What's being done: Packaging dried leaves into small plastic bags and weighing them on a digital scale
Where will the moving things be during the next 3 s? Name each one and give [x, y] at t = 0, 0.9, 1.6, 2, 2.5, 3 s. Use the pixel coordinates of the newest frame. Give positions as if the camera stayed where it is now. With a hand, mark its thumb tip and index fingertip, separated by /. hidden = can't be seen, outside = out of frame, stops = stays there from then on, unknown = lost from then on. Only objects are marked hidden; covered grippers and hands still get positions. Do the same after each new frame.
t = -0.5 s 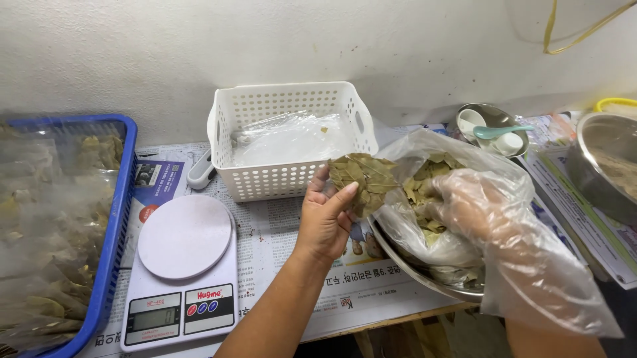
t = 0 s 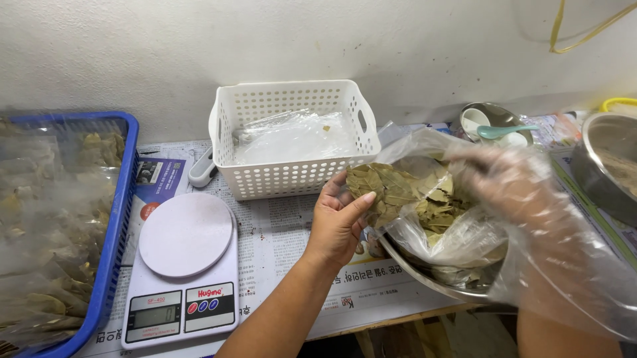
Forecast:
small clear plastic bag of dried leaves: [384, 192] [407, 203] [361, 180] [393, 195] [400, 197] [372, 188]
handful of dried leaves: hidden hidden [427, 199] [461, 155] [425, 174] hidden
left hand: [370, 196]/[350, 173] [393, 215]/[379, 185] [352, 184]/[338, 166] [374, 200]/[363, 175] [380, 204]/[369, 176] [360, 199]/[349, 176]
right hand: [457, 173]/[447, 161] [418, 165]/[414, 150] [420, 202]/[427, 191] [463, 155]/[467, 150] [435, 160]/[422, 160] [411, 171]/[404, 160]

